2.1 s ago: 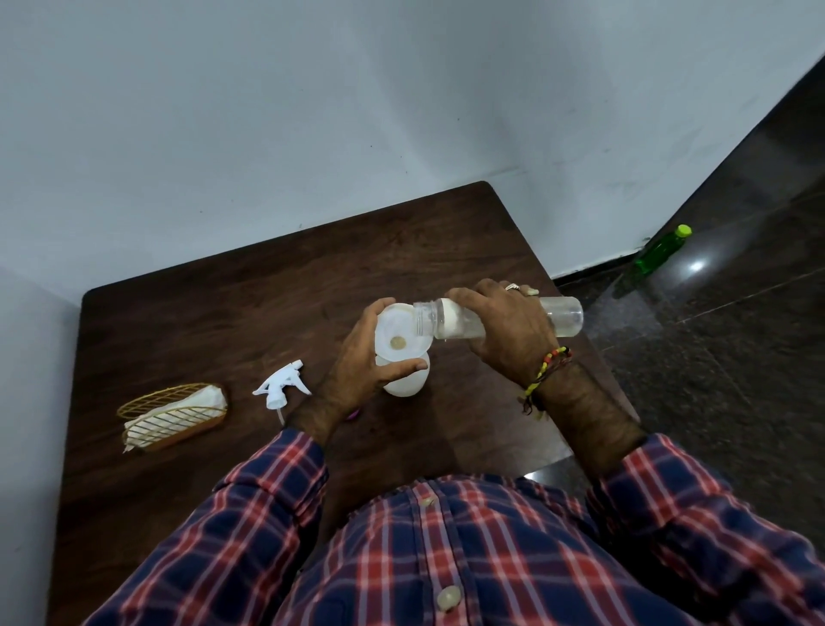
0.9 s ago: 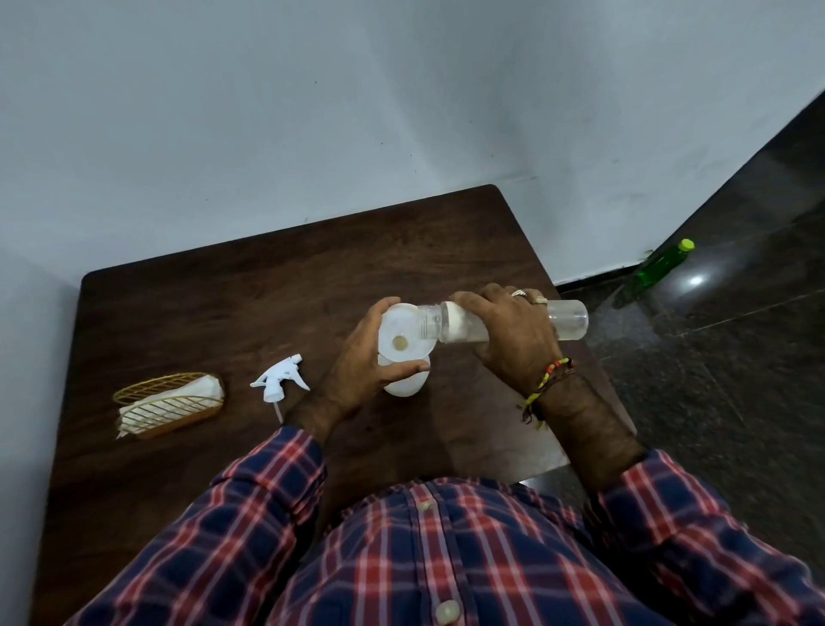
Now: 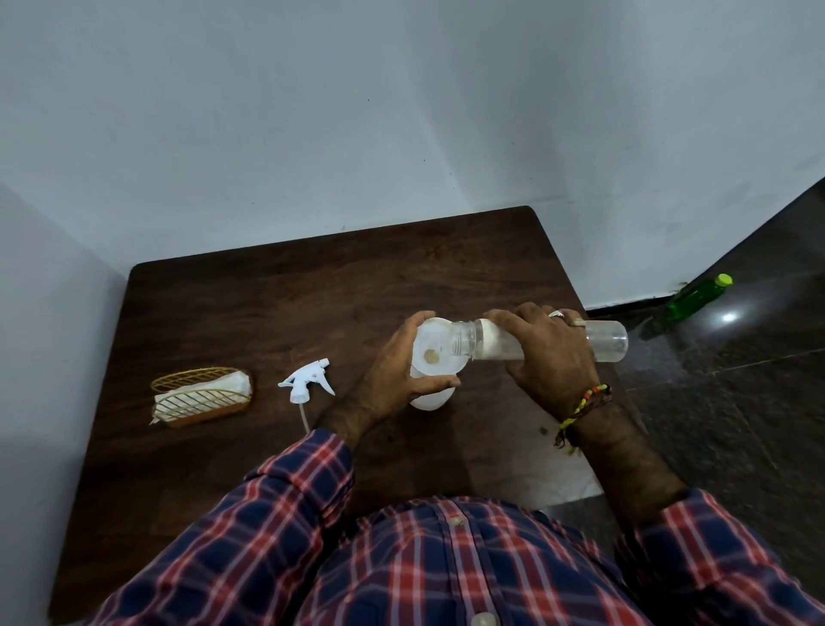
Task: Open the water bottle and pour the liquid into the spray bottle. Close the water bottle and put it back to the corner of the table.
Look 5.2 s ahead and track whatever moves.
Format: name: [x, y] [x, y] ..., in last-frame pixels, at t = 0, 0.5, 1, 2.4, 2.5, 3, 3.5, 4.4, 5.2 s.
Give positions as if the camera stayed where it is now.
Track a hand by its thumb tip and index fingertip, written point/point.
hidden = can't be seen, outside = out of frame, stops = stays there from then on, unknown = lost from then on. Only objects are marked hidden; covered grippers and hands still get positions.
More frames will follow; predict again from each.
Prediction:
clear water bottle: [539, 339] [537, 344] [539, 342] [522, 340] [521, 341] [519, 348] [480, 374] [433, 412] [401, 417]
purple bottle cap: [377, 417] [377, 417] [377, 417] [377, 417] [377, 417] [377, 417] [364, 407] [315, 352] [334, 353]
left hand: [457, 382]/[432, 314] [459, 382]/[432, 314] [458, 380]/[432, 313] [459, 380]/[417, 301] [455, 381]/[409, 299] [357, 373]/[336, 350] [367, 407]/[357, 377] [324, 343]/[303, 314] [357, 366]/[331, 331]
right hand: [509, 360]/[495, 315] [504, 364]/[494, 317] [509, 361]/[494, 316] [490, 345]/[515, 302] [488, 344]/[514, 303] [483, 345]/[519, 309] [442, 368]/[481, 329] [395, 418]/[426, 366] [354, 430]/[385, 367]

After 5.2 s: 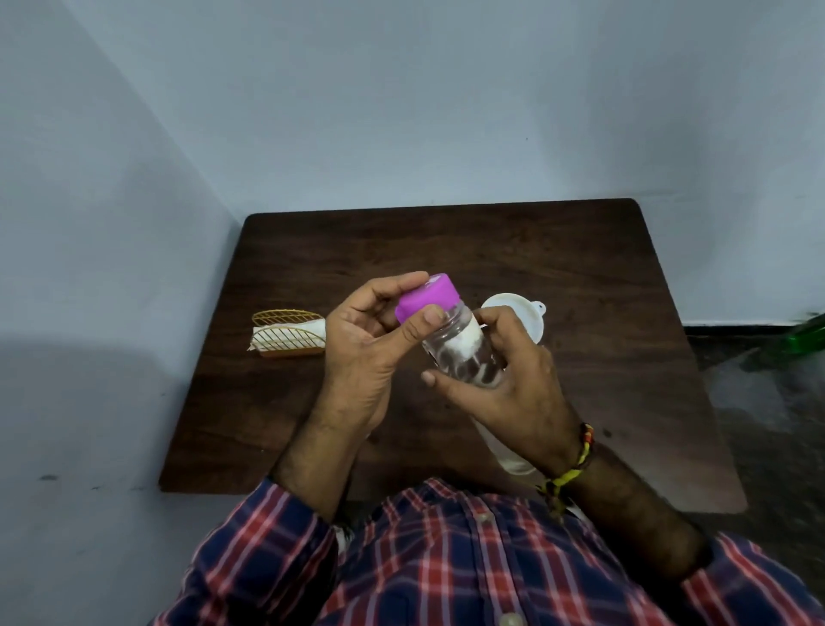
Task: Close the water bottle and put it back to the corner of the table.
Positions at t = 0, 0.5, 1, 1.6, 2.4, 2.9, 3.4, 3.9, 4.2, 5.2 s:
clear water bottle: [473, 374] [489, 373] [483, 362] [457, 362] [396, 354] [392, 348] [415, 327] [394, 332] [380, 317] [266, 213]
purple bottle cap: [428, 297] [451, 284] [445, 272] [406, 282] [329, 277] [331, 275] [365, 248] [336, 264] [327, 262] [246, 174]
left hand: [442, 318]/[422, 283] [453, 285]/[450, 256] [436, 265]/[434, 238] [388, 277]/[363, 220] [352, 286]/[296, 234] [332, 267]/[301, 228] [369, 244]/[327, 210] [369, 268]/[306, 208] [300, 256]/[285, 242] [329, 393]/[243, 380]
right hand: [428, 376]/[465, 327] [443, 363]/[464, 323] [439, 358]/[464, 311] [406, 359]/[433, 313] [345, 353]/[374, 302] [342, 348]/[372, 297] [370, 323]/[397, 280] [351, 328]/[366, 279] [342, 317]/[357, 275] [247, 212]/[265, 193]

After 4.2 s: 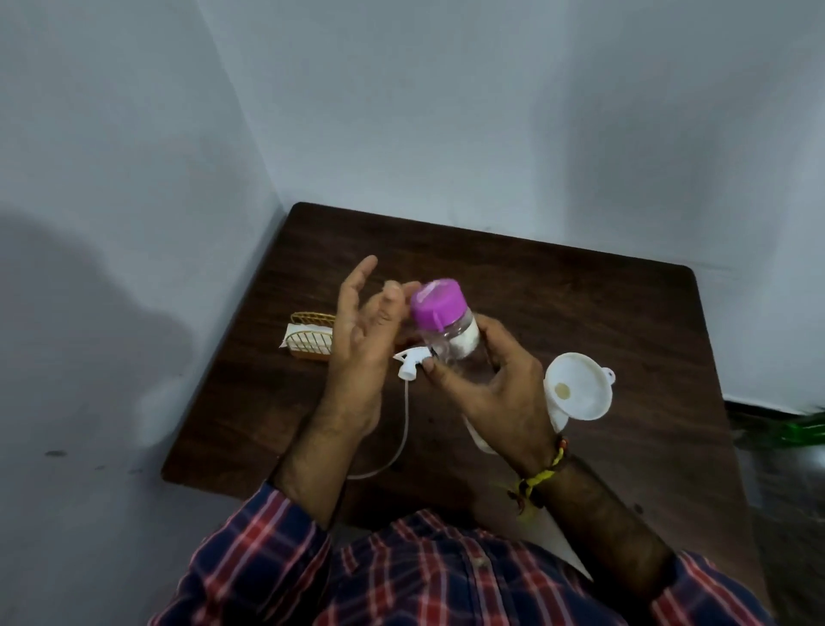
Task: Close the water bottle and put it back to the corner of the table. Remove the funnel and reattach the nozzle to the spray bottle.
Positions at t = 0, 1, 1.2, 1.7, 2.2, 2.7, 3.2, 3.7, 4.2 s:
clear water bottle: [467, 365] [333, 212] [334, 200] [342, 203] [348, 207] stops
purple bottle cap: [438, 303] [325, 170] [325, 160] [336, 163] stops
left hand: [407, 290]/[377, 262] [358, 410]/[268, 376] [358, 408]/[268, 375] [358, 408]/[268, 374] [359, 408]/[267, 373] [350, 422]/[306, 389] [413, 428]/[406, 410] [457, 454]/[452, 432] [575, 430]/[552, 380]
right hand: [429, 359]/[451, 315] [315, 208]/[336, 191] [317, 196]/[338, 179] [326, 197]/[349, 187] [347, 223]/[392, 207] [434, 372]/[448, 361] [519, 416]/[519, 420] [554, 421]/[582, 396] [595, 417]/[590, 409]

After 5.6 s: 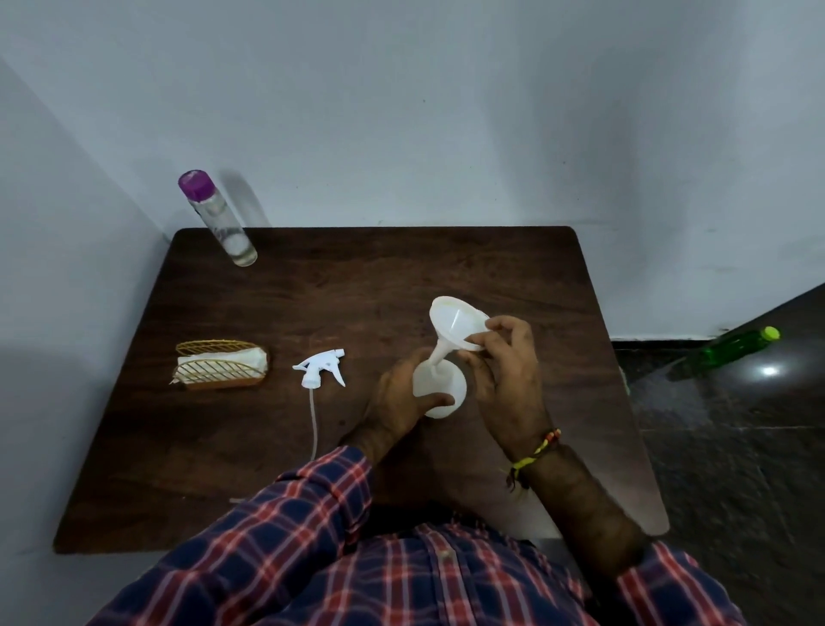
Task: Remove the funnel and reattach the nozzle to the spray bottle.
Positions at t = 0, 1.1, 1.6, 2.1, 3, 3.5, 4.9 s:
white plastic funnel: [456, 325] [345, 258] [336, 250] [327, 241] stops
white trigger spray nozzle with tube: [320, 365] [320, 365] [320, 365] [320, 365] [307, 355] [455, 182] [589, 289]
left hand: [454, 392]/[431, 354] [286, 373]/[233, 413] [290, 383]/[227, 411] [292, 378]/[222, 408] [256, 418]/[242, 412] [326, 361]/[327, 341] [446, 378]/[432, 345]
right hand: [466, 353]/[470, 343] [338, 260]/[333, 266] unknown

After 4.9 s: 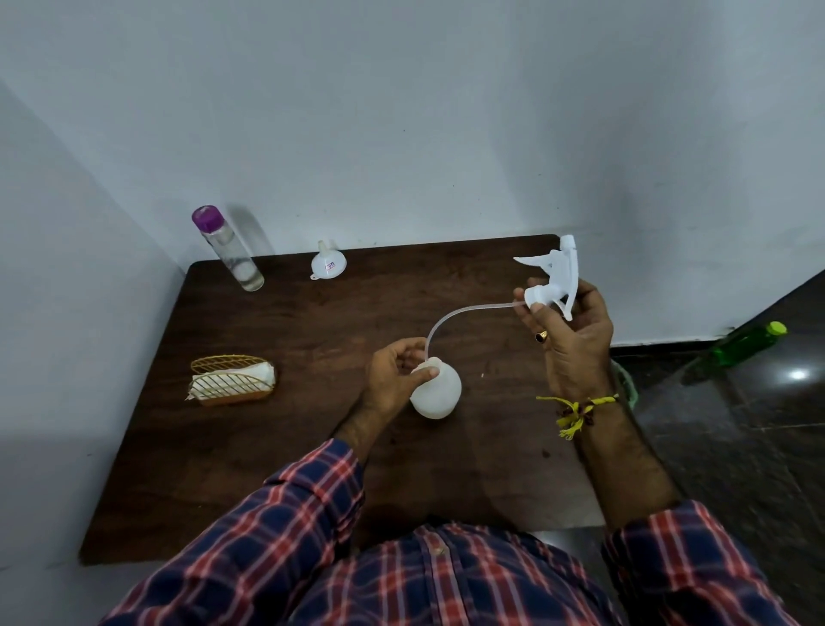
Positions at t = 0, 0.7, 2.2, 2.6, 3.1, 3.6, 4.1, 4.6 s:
white trigger spray nozzle with tube: [557, 278] [461, 324] [440, 354] stops
left hand: [437, 374]/[424, 345] [441, 386]/[436, 359] [439, 383]/[427, 365] stops
right hand: [531, 302]/[553, 280] [457, 356]/[453, 330] [428, 375]/[425, 356] [426, 377]/[425, 364] [430, 375]/[433, 362] [423, 379]/[438, 359] [425, 376]/[443, 364] [425, 374]/[430, 365]

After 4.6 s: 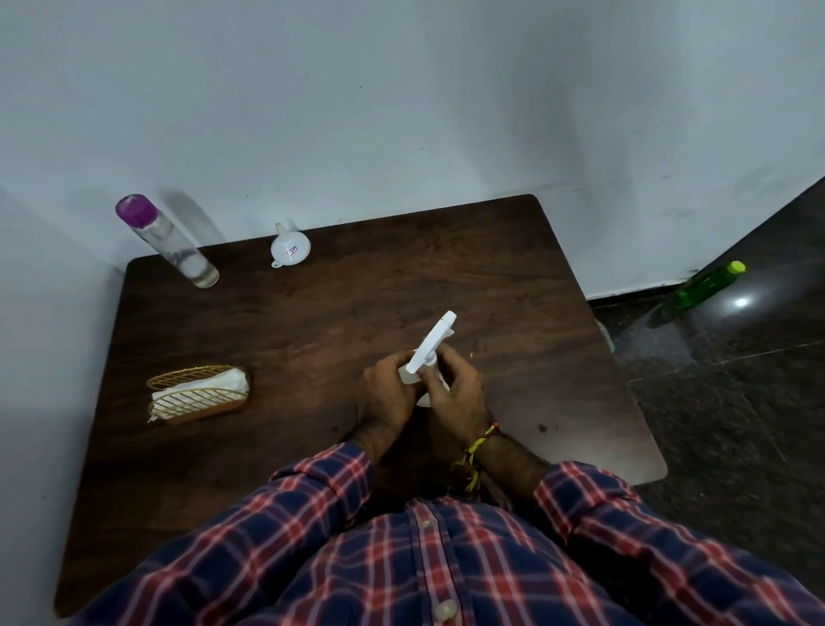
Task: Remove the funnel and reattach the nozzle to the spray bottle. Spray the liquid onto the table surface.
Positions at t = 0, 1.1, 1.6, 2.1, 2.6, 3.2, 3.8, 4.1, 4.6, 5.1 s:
white spray bottle body: [420, 386] [426, 381] [424, 380] [438, 374] [444, 443] [436, 439] [485, 448] [512, 434] [530, 472] [558, 458]
white trigger spray nozzle with tube: [431, 343] [435, 339] [436, 339] [459, 307] [398, 349] [364, 362] [424, 352] [452, 336] [455, 374] [438, 408]
left hand: [427, 372]/[420, 358] [443, 360]/[429, 348] [436, 367]/[429, 351] [423, 401]/[398, 356] [330, 463]/[286, 419] [326, 488]/[280, 416] [331, 483]/[281, 416] [340, 476]/[310, 406] [333, 462]/[309, 405] [337, 476]/[309, 404]
right hand: [415, 367]/[419, 357] [428, 354]/[430, 351] [425, 357]/[432, 356] [435, 311]/[444, 305] [373, 356]/[384, 379] [340, 377]/[358, 379] [394, 360]/[416, 364] [428, 343]/[449, 360] [431, 385]/[444, 395] [423, 422]/[415, 403]

